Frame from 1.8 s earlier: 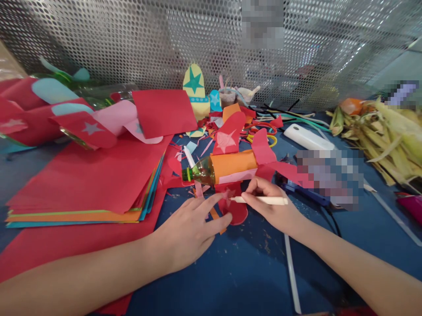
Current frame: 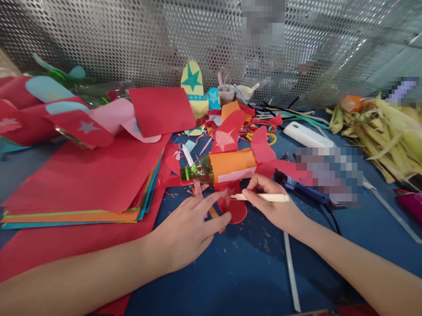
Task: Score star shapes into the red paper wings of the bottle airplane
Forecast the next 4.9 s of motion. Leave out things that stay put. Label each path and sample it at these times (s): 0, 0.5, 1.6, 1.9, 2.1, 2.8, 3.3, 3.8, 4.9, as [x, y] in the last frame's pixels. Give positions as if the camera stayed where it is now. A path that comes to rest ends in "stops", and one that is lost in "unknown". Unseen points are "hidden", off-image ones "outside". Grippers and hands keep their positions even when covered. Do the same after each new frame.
white marker pen: [261, 197] [261, 198] [262, 197] [261, 198] [262, 197] [265, 195] [270, 196] [265, 195] [265, 195]

